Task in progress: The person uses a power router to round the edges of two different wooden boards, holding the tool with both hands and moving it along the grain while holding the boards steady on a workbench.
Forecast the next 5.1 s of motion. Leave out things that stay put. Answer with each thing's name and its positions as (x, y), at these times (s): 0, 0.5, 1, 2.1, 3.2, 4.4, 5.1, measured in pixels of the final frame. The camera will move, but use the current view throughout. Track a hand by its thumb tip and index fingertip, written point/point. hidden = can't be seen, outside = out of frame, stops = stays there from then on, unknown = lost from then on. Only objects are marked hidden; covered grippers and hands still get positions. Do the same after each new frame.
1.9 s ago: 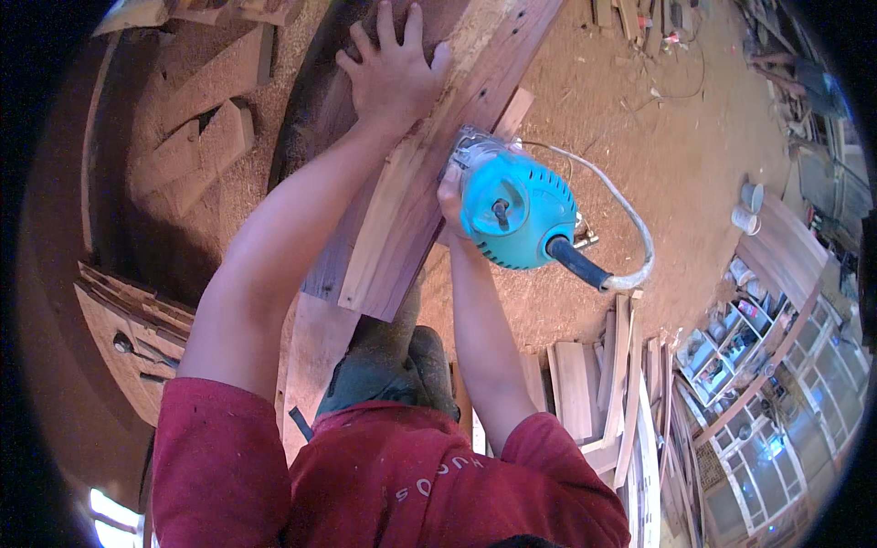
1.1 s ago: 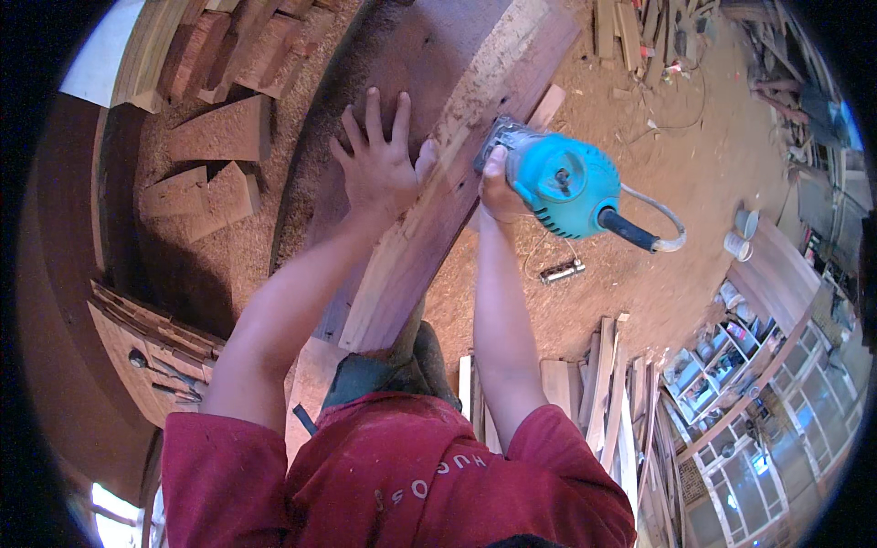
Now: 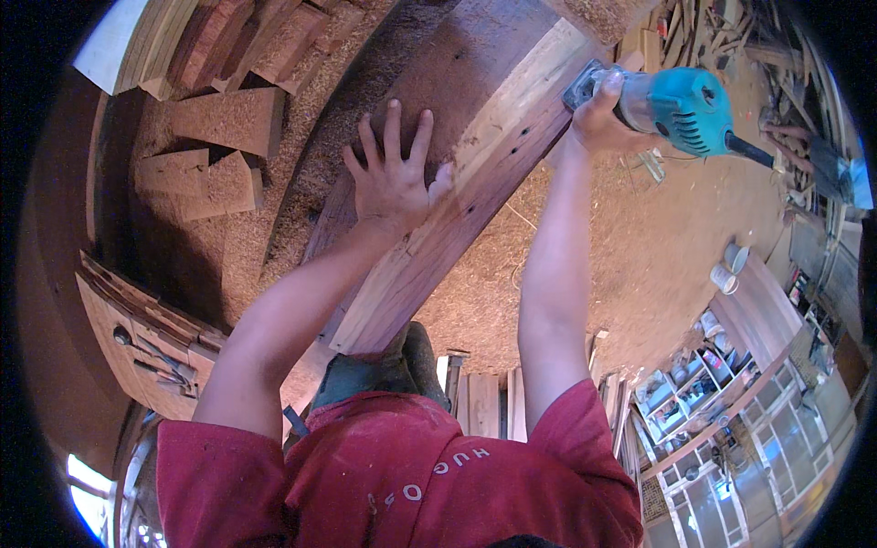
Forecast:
teal handheld power router: (662, 105) (673, 82) (664, 32) (577, 301) (508, 251) (701, 108) (669, 314)
reddish wooden board with pale stripe: (445, 164) (443, 159) (433, 146) (383, 182) (420, 166) (437, 160) (398, 184)
left hand: (445, 168)/(424, 113) (443, 169)/(422, 115) (431, 159)/(410, 108) (555, 44)/(546, 20) (575, 64)/(557, 51) (558, 65)/(550, 53) (436, 239)/(450, 191)
right hand: (619, 77)/(681, 103) (630, 51)/(695, 81) (619, 13)/(676, 38) (558, 292)/(578, 286) (478, 215)/(551, 217) (666, 79)/(688, 96) (686, 276)/(663, 256)

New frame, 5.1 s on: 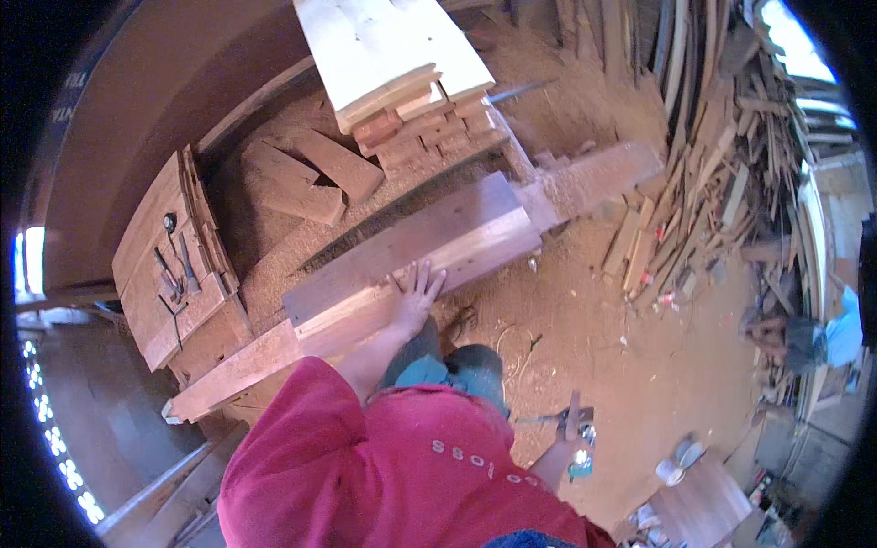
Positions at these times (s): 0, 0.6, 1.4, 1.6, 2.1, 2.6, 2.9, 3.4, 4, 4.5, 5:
teal handheld power router: (582, 445) (602, 411) (616, 360) (619, 345) (632, 308) (640, 320) (654, 302) (680, 265) (697, 220) (647, 386) outside
reddish wooden board with pale stripe: (414, 260) (414, 262) (406, 277) (414, 255) (347, 51) (351, 6) (357, 11) stops
left hand: (418, 298)/(440, 270) (370, 287)/(406, 254) (385, 297)/(386, 276) (389, 284)/(381, 257) (326, 13)/(305, 25) outside (309, 12)/(276, 25) outside (741, 219)/(751, 184) (672, 344)/(700, 308) (436, 294)/(428, 303)
right hand: (605, 414)/(589, 396) (610, 360)/(594, 360) (629, 356)/(621, 320) (635, 335)/(621, 299) (644, 300)/(621, 259) (653, 306)/(632, 269) unknown

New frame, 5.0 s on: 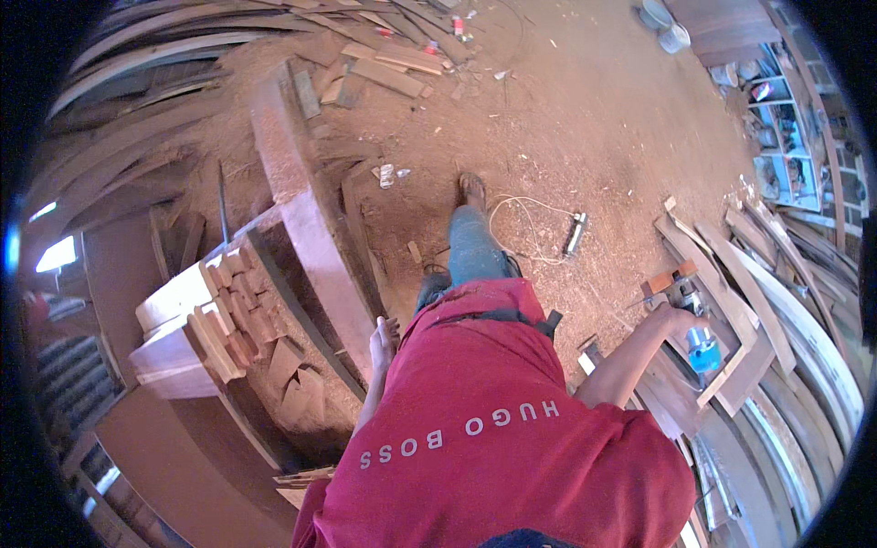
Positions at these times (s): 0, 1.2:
teal handheld power router: (696, 329) (501, 142)
left hand: (383, 316)/(398, 319) (434, 294)/(447, 313)
right hand: (712, 318)/(706, 309) (507, 137)/(498, 136)

